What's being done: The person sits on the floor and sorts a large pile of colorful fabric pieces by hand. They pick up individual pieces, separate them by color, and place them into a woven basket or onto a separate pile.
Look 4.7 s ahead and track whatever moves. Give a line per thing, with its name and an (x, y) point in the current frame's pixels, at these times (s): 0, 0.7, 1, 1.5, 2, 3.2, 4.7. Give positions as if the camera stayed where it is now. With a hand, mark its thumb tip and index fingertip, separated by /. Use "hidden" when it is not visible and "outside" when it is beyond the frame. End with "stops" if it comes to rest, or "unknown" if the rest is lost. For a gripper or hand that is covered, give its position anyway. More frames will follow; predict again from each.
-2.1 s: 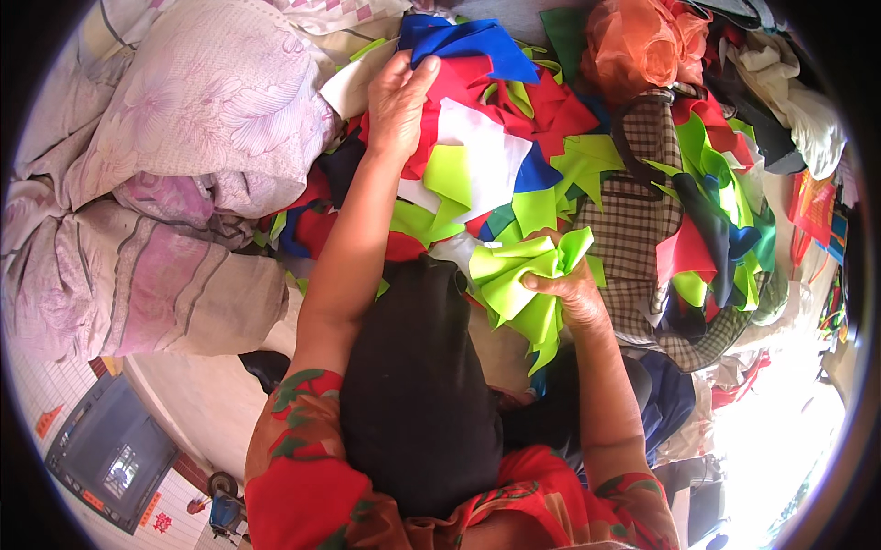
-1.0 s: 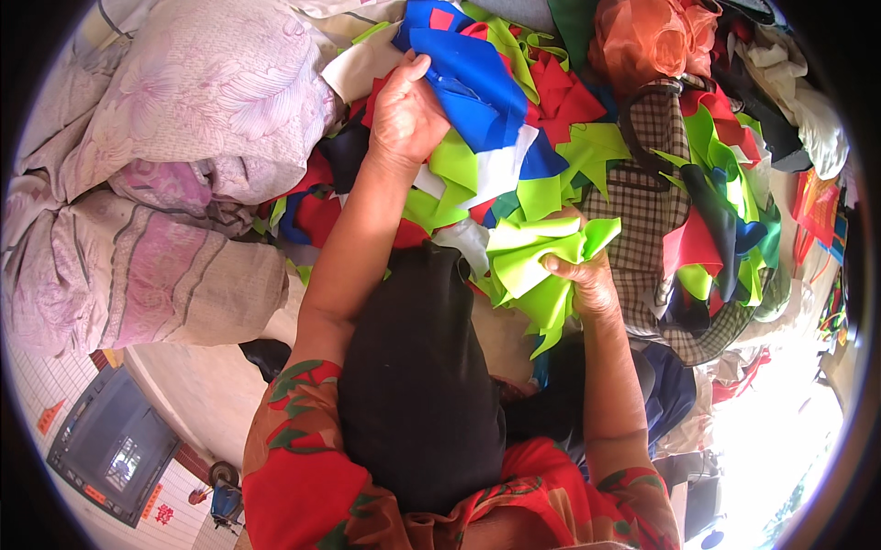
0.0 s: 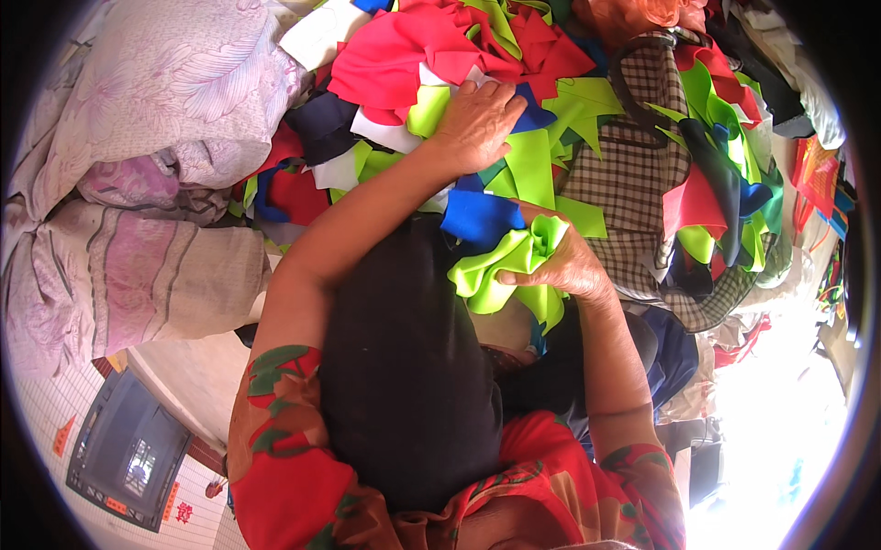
bundle of lime green fabric scraps: (516, 268) (539, 239) (536, 233) (555, 222) (528, 260) (526, 262) (529, 255)
large blue fabric scrap: (482, 217) (533, 189) (474, 210) (518, 164) (483, 222) (476, 232) (481, 226)
pointed blue fabric scrap: (533, 111) (498, 75) (533, 139) (579, 144) (508, 188) (505, 192) (516, 183)
bunch of red, black and white scraps: (379, 82) (379, 82) (379, 82) (379, 82) (416, 65) (462, 123) (425, 141)
left hand: (504, 134)/(512, 112) (450, 55)/(478, 58) (510, 125)/(513, 142) (393, 95)/(373, 61) (383, 81)/(398, 41) (441, 198)/(435, 184) (455, 28)/(449, 30)
right hand: (495, 284)/(502, 215) (536, 235)/(553, 172) (547, 215)/(546, 162) (580, 193)/(571, 162) (521, 250)/(519, 187) (522, 252)/(517, 192) (530, 244)/(527, 191)

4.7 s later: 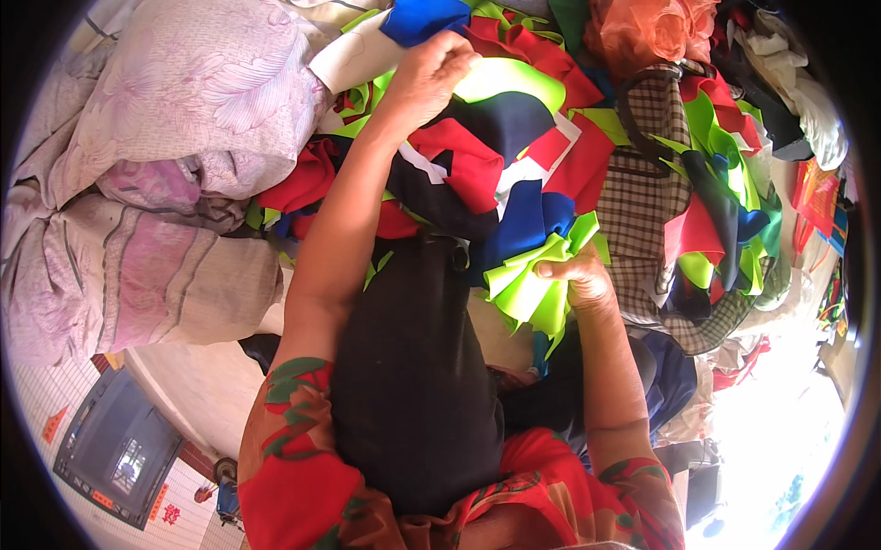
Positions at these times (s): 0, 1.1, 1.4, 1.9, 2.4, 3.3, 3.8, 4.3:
bundle of lime green fabric scraps: (537, 279) (524, 281) (523, 281) (537, 261) (538, 263) (538, 249) (531, 257) (535, 285)
lime green fabric strip: (509, 80) (527, 150) (509, 169) (534, 179) (532, 184) (553, 169) hidden hidden
wide lime green fabric scrap: hidden (410, 85) (410, 85) (420, 81) (450, 71) (466, 111) (531, 161) (510, 169)
left hand: (476, 58)/(470, 59) (501, 233)/(537, 223) (499, 239)/(527, 224) (415, 102)/(394, 84) (424, 79)/(410, 68) (445, 113)/(442, 89) (528, 184)/(569, 147) (502, 285)/(552, 249)
right hand: (538, 269)/(537, 218) (527, 260)/(534, 205) (529, 255)/(527, 206) (565, 212)/(545, 200) (562, 225)/(548, 201) (575, 203)/(555, 195) (574, 199)/(549, 193) (568, 197)/(539, 201)

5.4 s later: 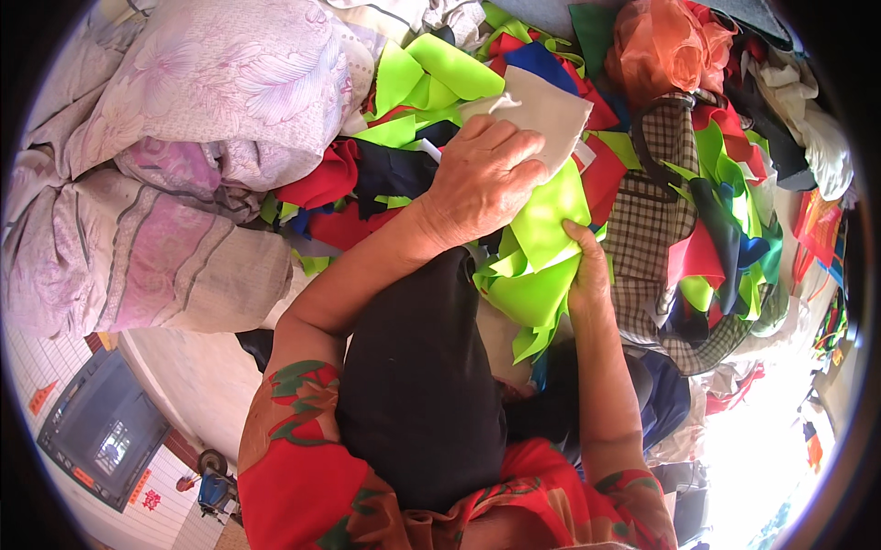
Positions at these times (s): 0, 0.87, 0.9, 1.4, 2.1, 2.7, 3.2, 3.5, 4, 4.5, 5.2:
bundle of lime green fabric scraps: (534, 282) (531, 288) (532, 288) (529, 299) stops
beige fabric piece: (537, 117) (531, 168) (532, 171) (517, 194) (520, 167) (509, 179) (522, 189) (515, 185) (518, 184) (521, 189) (519, 180)
folded blue fabric scrap: (540, 63) (540, 63) (540, 63) (543, 84) (553, 248) (527, 237) (525, 242) (527, 240) stops
bunch of green, teal and navy scraps: (429, 82) (429, 82) (429, 82) (429, 82) (429, 82) (450, 85) (442, 107) (462, 93) (460, 106) (469, 118) (470, 101)
left hand: (529, 172)/(539, 173) (523, 243)/(529, 234) (522, 235)/(529, 225) (510, 87)/(526, 80) (532, 245)/(545, 238) (440, 73)/(446, 48) (458, 169)/(464, 161) (466, 107)/(450, 67) (465, 133)/(443, 109) (453, 149)/(462, 115) (456, 124)/(434, 97)
right hand: (568, 223)/(551, 214) (558, 224)/(548, 219) (559, 224)/(549, 218) (543, 244)/(532, 226) (569, 234)/(545, 220) (552, 240)/(542, 225) stops

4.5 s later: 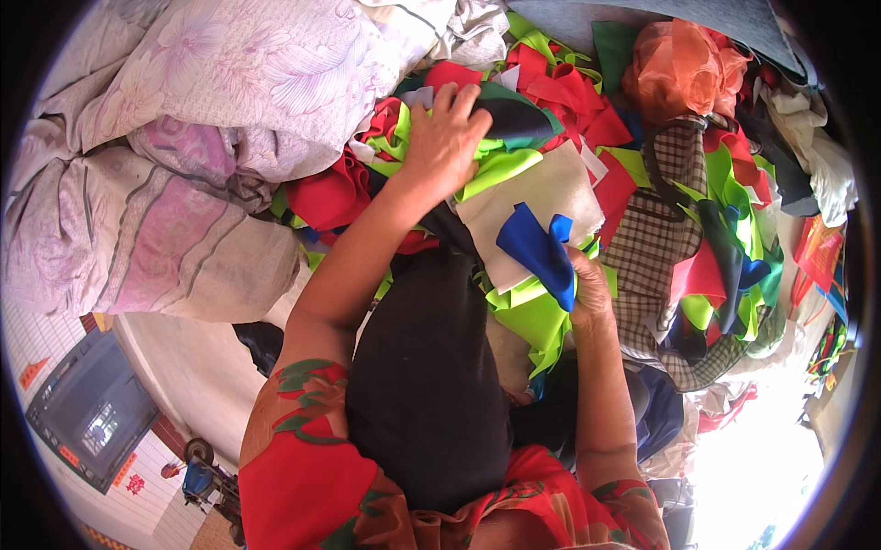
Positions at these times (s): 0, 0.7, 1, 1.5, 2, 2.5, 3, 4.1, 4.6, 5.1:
bundle of lime green fabric scraps: (533, 313) (533, 312) (535, 312) (543, 295) (537, 295) (535, 301) (533, 297) (542, 295) (543, 293) (536, 290)
beige fabric piece: (533, 199) (531, 191) (577, 185) (601, 206) (599, 213) stops
folded blue fabric scrap: (540, 250) (542, 249) (559, 276) (566, 236) (564, 236) (554, 241) (557, 237) stops
bunch of green, teal and navy scraps: (489, 126) (490, 109) (513, 99) (519, 102) (509, 150) stops
long lime green fabric piece: hidden hidden hidden (504, 81) (504, 81) (459, 89) (395, 86) (387, 144) (325, 206) (327, 201)
left hand: (469, 155)/(481, 123) (474, 131)/(454, 102) (486, 111)/(465, 57) (486, 186)/(499, 171) (499, 135)/(494, 96) (396, 92)/(399, 85) (309, 94)/(348, 53) (322, 155)/(335, 139) (252, 235)/(265, 221) (405, 166)/(405, 137)
right hand: (563, 251)/(551, 239) (563, 248)/(553, 235) (566, 247)/(554, 233) (586, 237)/(574, 228) (579, 236)/(568, 226) (568, 241)/(564, 225) (569, 240)/(564, 224) (574, 236)/(558, 229) (580, 234)/(564, 229) (571, 236)/(560, 227)

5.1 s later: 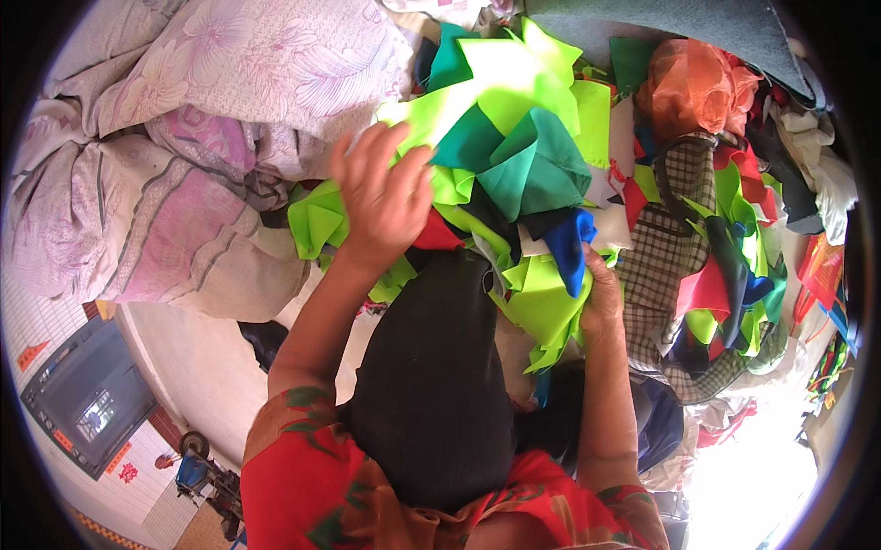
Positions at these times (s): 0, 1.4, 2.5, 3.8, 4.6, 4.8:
bundle of lime green fabric scraps: (545, 300) hidden (546, 299) (453, 180) hidden (32, 182)
beige fabric piece: (607, 227) hidden (612, 226) (525, 67) (442, 66) (424, 67)
folded blue fabric scrap: (571, 245) hidden (573, 252) (371, 107) hidden hidden
jagged lime green fabric piece: (516, 76) (422, 142) (548, 190) hidden hidden hidden
left hand: (424, 172)/(426, 143) (362, 138)/(383, 130) (536, 269)/(545, 233) (419, 191)/(412, 140) unknown

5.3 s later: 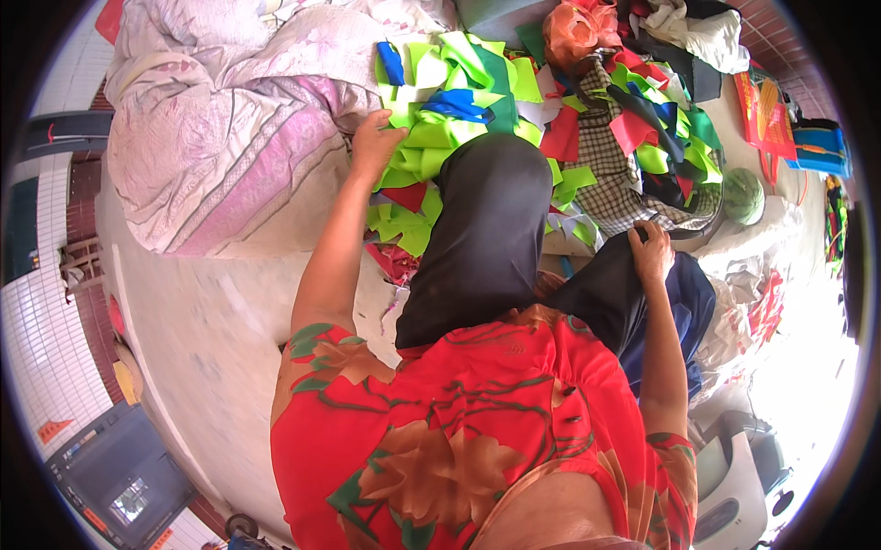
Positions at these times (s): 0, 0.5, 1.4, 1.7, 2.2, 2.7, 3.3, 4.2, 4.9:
bunch of dark and red fabric scraps: (652, 146) (652, 146) (652, 146) (652, 146) (652, 146) (650, 167) (664, 136) (674, 158) (642, 79)
left hand: (405, 131)/(390, 113) (430, 159)/(421, 146) (666, 83)/(660, 76) (639, 60)/(634, 55) (642, 49)/(637, 46) (650, 58)/(646, 55) (644, 57)/(639, 40) (645, 49)/(642, 41) (665, 90)/(659, 83)
right hand: (634, 233)/(639, 227) (640, 238)/(647, 231) (649, 257)/(655, 250) (653, 227)/(668, 209) (652, 192)/(672, 172) (647, 200)/(650, 190) (672, 159)/(687, 147) (696, 176)/(704, 173) (640, 111)/(654, 86)

